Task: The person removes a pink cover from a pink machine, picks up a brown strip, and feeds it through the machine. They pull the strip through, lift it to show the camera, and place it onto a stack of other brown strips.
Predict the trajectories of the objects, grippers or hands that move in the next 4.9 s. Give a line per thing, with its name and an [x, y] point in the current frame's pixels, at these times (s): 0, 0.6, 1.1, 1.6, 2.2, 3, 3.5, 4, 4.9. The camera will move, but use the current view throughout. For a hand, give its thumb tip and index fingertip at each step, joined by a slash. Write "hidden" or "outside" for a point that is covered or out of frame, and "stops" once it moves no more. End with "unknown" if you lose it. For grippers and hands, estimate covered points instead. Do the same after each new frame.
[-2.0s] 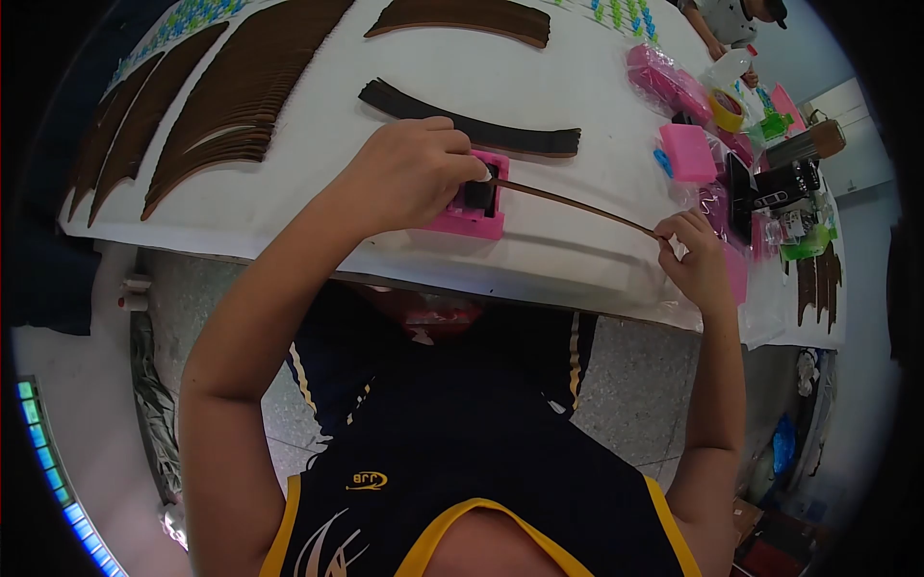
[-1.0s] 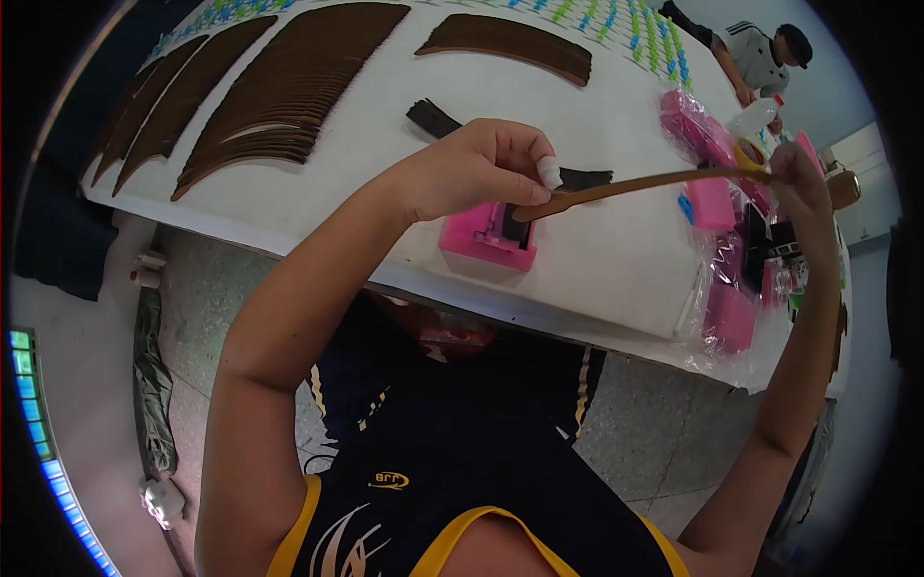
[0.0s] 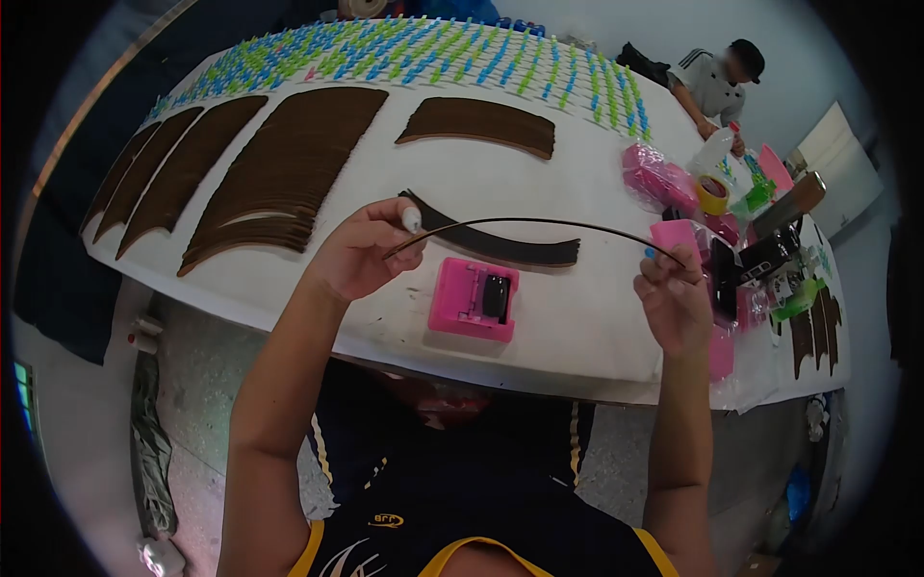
brown leather strip: [537, 221] [504, 149] [470, 142] [470, 154] [473, 147] [474, 140] [473, 140] [471, 140] hidden
left hand: [398, 241]/[408, 229] [396, 168]/[402, 158] [456, 161]/[457, 153] [458, 186]/[458, 177] [468, 180]/[460, 158] [470, 178]/[456, 155] [460, 179]/[437, 156] [461, 178]/[434, 151] [487, 251]/[484, 248]
right hand: [675, 288]/[676, 251] [617, 202]/[619, 192] [548, 159]/[551, 156] [543, 180]/[551, 168] [514, 195]/[536, 173] [515, 184]/[540, 165] [514, 187]/[542, 164] [535, 230]/[540, 209] [546, 260]/[550, 256]

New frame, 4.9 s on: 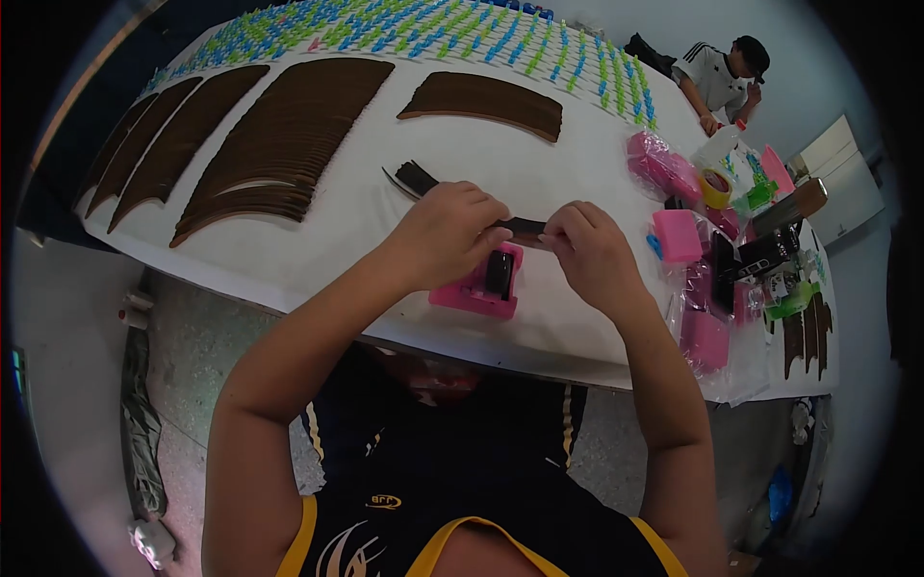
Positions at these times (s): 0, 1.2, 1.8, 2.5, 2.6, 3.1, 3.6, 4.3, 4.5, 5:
brown leather strip: [462, 225] [442, 148] [401, 207] [423, 253] [424, 254] [471, 263] [552, 277] [616, 248] [639, 219] [587, 243]
left hand: [495, 225]/[491, 222] [471, 235]/[468, 242] [450, 248]/[459, 252] [466, 269]/[478, 265] [466, 268]/[478, 265] [468, 266]/[489, 263] [474, 267]/[489, 265] [510, 264]/[526, 256] [525, 263]/[537, 250] [490, 237]/[500, 225]
right hand: [552, 238]/[558, 234] [499, 262]/[497, 248] [517, 267]/[508, 256] [535, 274]/[523, 267] [536, 274]/[522, 267] [583, 288]/[574, 282] [657, 310]/[653, 299] [725, 248]/[723, 231] [740, 199]/[736, 182] [698, 259]/[699, 254]

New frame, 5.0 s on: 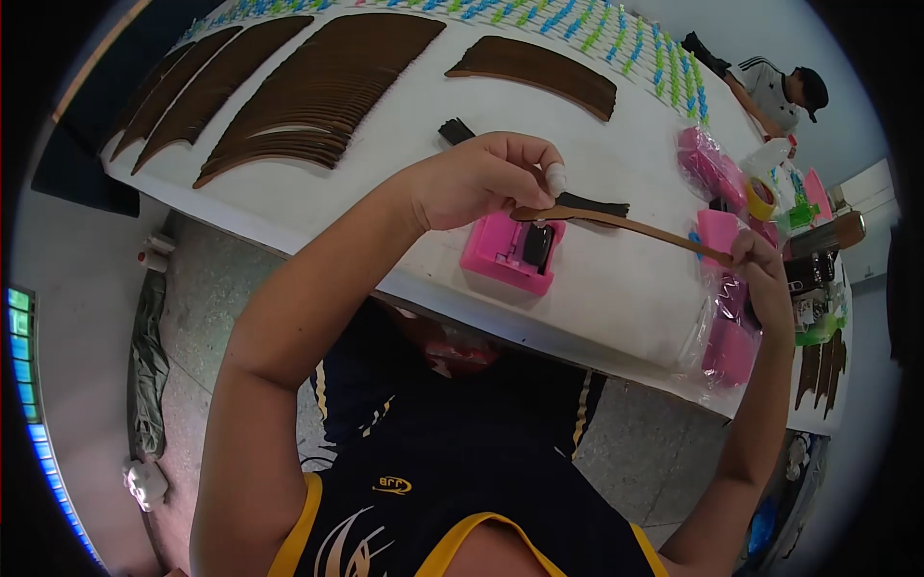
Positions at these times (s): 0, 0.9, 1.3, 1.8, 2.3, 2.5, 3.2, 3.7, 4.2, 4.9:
brown leather strip: [635, 226] [618, 236] [617, 242] [617, 255] [614, 258] [615, 259] [689, 224] [662, 245] [645, 196] [611, 113]
left hand: [538, 202]/[551, 190] [513, 195]/[522, 187] [523, 214]/[531, 210] [512, 231]/[528, 231] [510, 233]/[519, 234] [512, 233]/[521, 234] [563, 240]/[578, 232] [566, 235]/[580, 226] [493, 153]/[508, 145] [454, 92]/[466, 86]
right hand: [740, 266]/[743, 261] [742, 283]/[739, 276] [718, 294]/[716, 283] [709, 301]/[707, 292] [704, 304]/[701, 294] [705, 304]/[702, 295] [797, 230]/[798, 214] [766, 262]/[767, 258] [749, 290]/[734, 283] [711, 203]/[717, 193]

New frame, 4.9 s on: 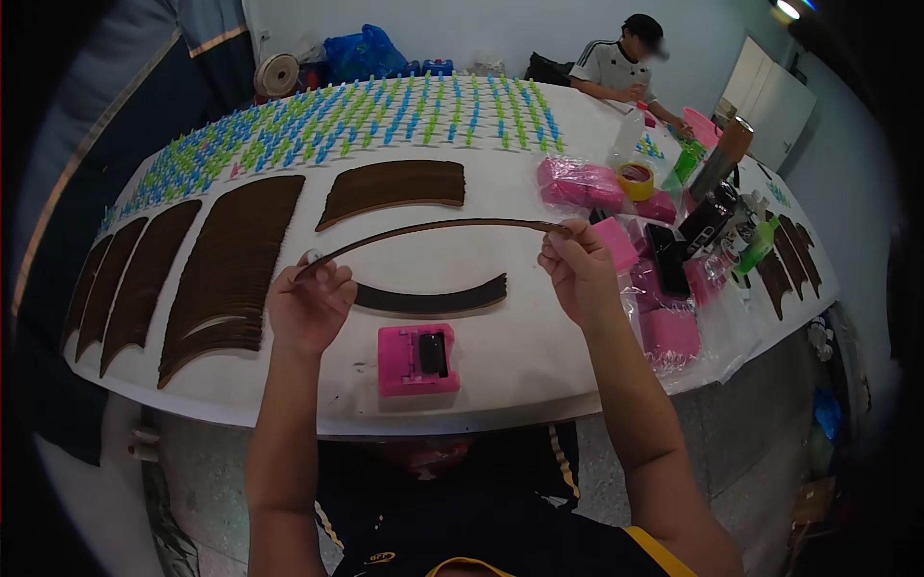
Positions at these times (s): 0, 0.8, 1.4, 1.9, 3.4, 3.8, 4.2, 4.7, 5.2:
brown leather strip: [426, 225] [388, 213] [386, 219] [386, 216] [388, 209] [388, 209] [386, 208] [385, 208] hidden
bundle of dark strips: [426, 303] [426, 303] [426, 303] [426, 303] [426, 303] [426, 303] [426, 303] [426, 303] [405, 304]
left hand: [307, 269]/[312, 262] [377, 230]/[379, 228] [384, 256]/[373, 243] [389, 247]/[373, 231] [388, 244]/[373, 224] [378, 249]/[356, 232] [370, 251]/[341, 237] [370, 251]/[341, 236] [352, 266]/[340, 261]
right hand: [556, 240]/[558, 228] [464, 213]/[467, 211] [466, 227]/[472, 213] [442, 247]/[453, 218] [438, 244]/[454, 212] [437, 244]/[453, 213] [437, 244]/[454, 212] [438, 244]/[455, 211] [464, 298]/[468, 268]

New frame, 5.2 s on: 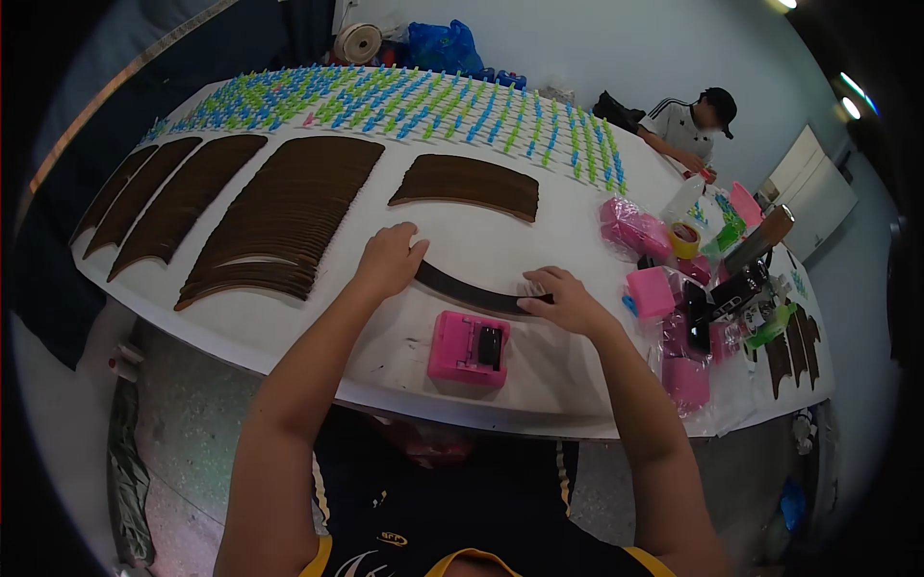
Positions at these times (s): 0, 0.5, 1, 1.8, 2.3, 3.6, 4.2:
left hand: [425, 245]/[411, 237] [421, 268]/[413, 251] [429, 280]/[417, 249] [427, 292]/[415, 258] [432, 294]/[415, 269] [396, 263]/[393, 259] [395, 259]/[392, 254]
right hand: [524, 304]/[529, 278] [530, 318]/[538, 294] [530, 314]/[545, 288] [532, 321]/[541, 302] [535, 331]/[545, 316] [541, 329]/[546, 311] [542, 329]/[547, 319]

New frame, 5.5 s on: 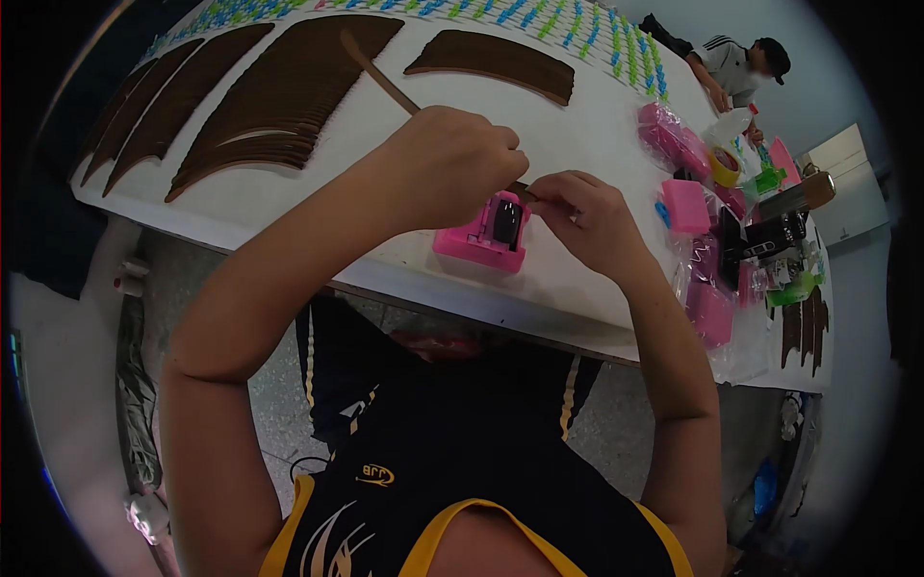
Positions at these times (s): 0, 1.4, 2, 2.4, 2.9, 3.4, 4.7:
brown leather strip: [419, 114] [438, 103] [428, 190] [434, 193] [463, 203] [562, 234] [577, 236]
left hand: [487, 175]/[484, 173] [472, 178]/[476, 185] [471, 209]/[483, 209] [479, 213]/[491, 214] stops
right hand: [542, 202]/[541, 192] [513, 212]/[509, 199] [539, 225]/[527, 217] [545, 229]/[531, 221] [570, 241]/[561, 234] [658, 283]/[653, 270] unknown

